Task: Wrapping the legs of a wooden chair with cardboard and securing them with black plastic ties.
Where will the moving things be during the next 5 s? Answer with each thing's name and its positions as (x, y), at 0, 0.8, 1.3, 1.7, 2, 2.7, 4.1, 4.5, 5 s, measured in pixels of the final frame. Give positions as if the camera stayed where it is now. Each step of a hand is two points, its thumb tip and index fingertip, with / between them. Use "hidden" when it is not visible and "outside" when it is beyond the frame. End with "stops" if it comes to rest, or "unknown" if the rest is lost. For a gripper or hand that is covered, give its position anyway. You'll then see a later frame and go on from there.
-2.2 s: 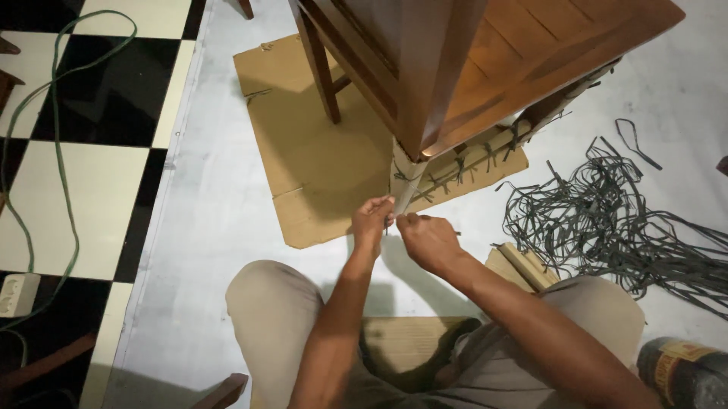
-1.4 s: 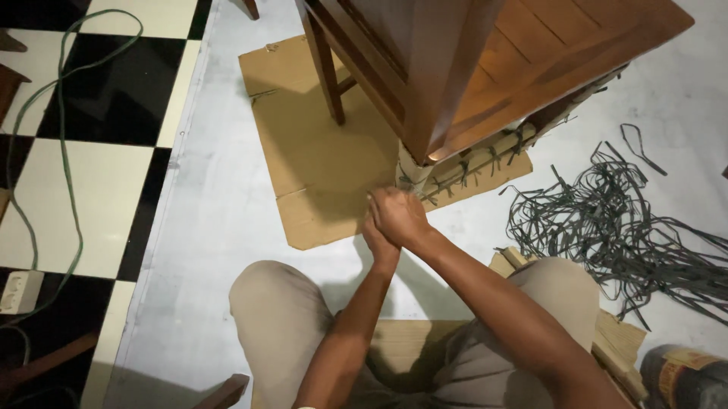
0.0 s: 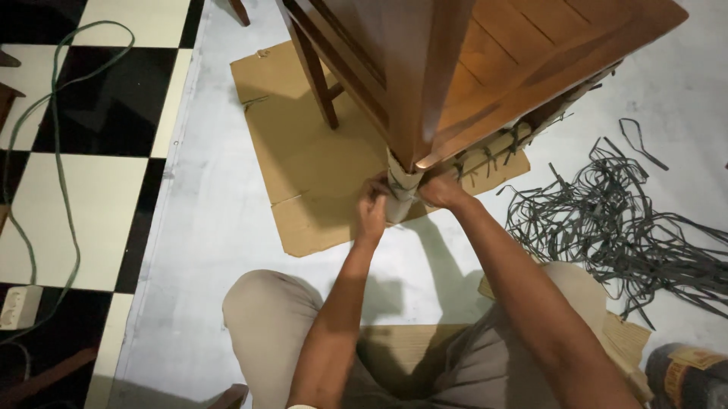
black plastic tie: (400, 195) (398, 195) (400, 195) (407, 200) (420, 210) (403, 220) (406, 209) stops
left hand: (387, 195)/(389, 196) (370, 181)/(370, 183) (373, 194)/(365, 193) (382, 193)/(379, 194) (388, 203)/(384, 203) (396, 211)/(396, 208) (406, 227)/(405, 218) (407, 225)/(405, 217) (399, 220)/(400, 218)
right hand: (415, 179)/(423, 183) (422, 177)/(434, 178) (422, 192)/(420, 197) (433, 193)/(430, 199) (448, 210)/(442, 212) (407, 232)/(408, 233) (402, 212)/(406, 211) (405, 210)/(410, 215) (409, 217)/(409, 215)

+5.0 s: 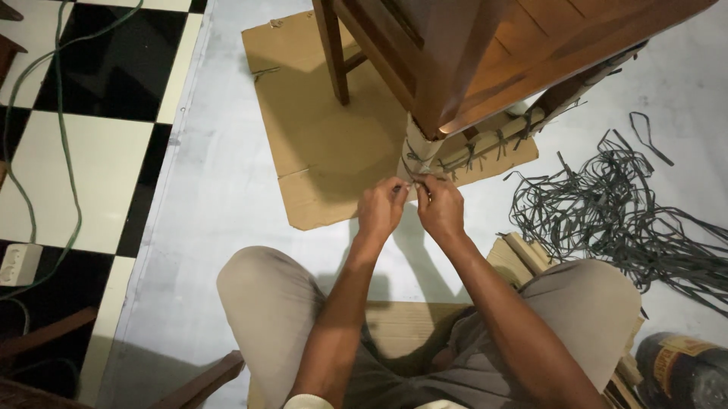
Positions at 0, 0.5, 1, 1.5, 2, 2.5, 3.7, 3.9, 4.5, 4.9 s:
left hand: (407, 190)/(408, 188) (388, 171)/(401, 177) (405, 175)/(406, 175) (403, 175)/(406, 176) (408, 182)/(406, 178) (401, 181)/(398, 183) (409, 190)/(409, 189) (412, 189)/(411, 188) (412, 186)/(411, 186) (405, 189)/(405, 189)

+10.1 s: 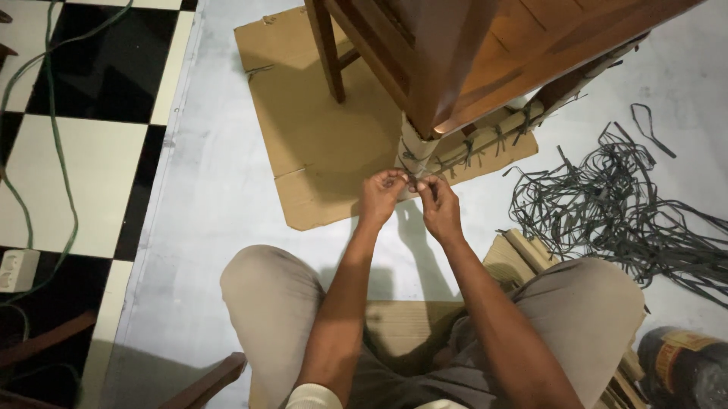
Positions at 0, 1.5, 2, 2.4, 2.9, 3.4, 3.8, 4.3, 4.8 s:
black plastic tie: hidden hidden hidden hidden (547, 241) (460, 242) (451, 240) (462, 201) (432, 196)
left hand: (404, 180)/(406, 177) (425, 205)/(418, 205) (480, 274)/(478, 274) (485, 278)/(481, 279) (480, 269)/(478, 269) (469, 238)/(471, 236) (455, 231)/(458, 229) (392, 195)/(396, 196) (399, 153)/(400, 143)
right hand: (421, 185)/(418, 185) (445, 225)/(443, 222) (508, 241)/(505, 236) (543, 257)/(543, 254) (550, 246)/(550, 239) (470, 262)/(471, 251) (451, 247)/(449, 243) (505, 212)/(502, 216) (455, 160)/(456, 162)

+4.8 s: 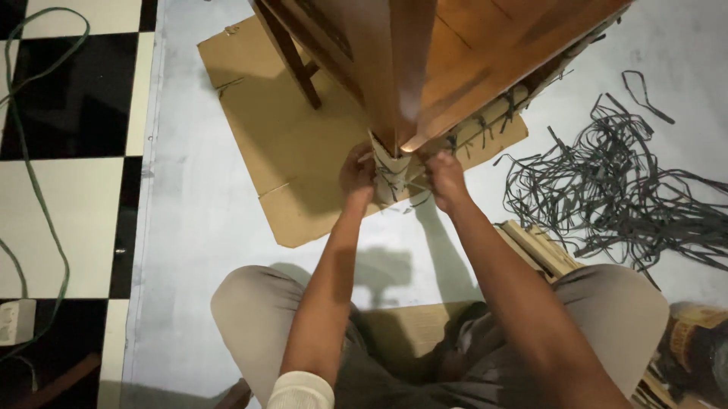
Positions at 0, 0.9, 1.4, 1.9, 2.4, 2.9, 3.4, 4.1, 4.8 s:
black plastic tie: (412, 198) (401, 191) (391, 208) (391, 214) (399, 213) (397, 213) (392, 207) (388, 205) (390, 200)
left hand: (371, 157)/(371, 146) (376, 184)/(373, 187) (383, 198)/(382, 197) (387, 216)/(388, 217) (406, 224)/(405, 224) (392, 216)/(385, 203) (388, 216)/(388, 210) (383, 205)/(382, 204) (373, 200)/(384, 199)
right hand: (429, 157)/(431, 159) (432, 186)/(427, 190) (394, 220)/(392, 220) (400, 214)/(395, 214) (399, 205)/(396, 203) (396, 204)/(395, 204) stops

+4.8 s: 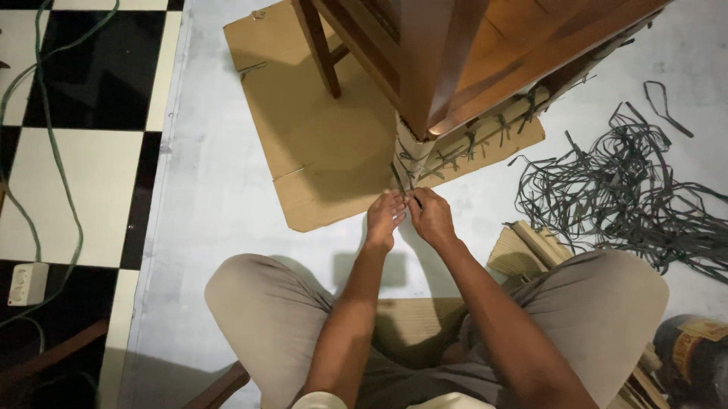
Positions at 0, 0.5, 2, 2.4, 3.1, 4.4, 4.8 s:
left hand: (387, 190)/(397, 190) (404, 195)/(404, 191) (383, 189)/(384, 184) (392, 203)/(400, 200) (399, 200)/(399, 192) (398, 189)/(400, 193) (397, 202)/(399, 191)
right hand: (408, 197)/(407, 196) (414, 196)/(410, 196) (424, 198)/(419, 192) (411, 195)/(408, 189) stops

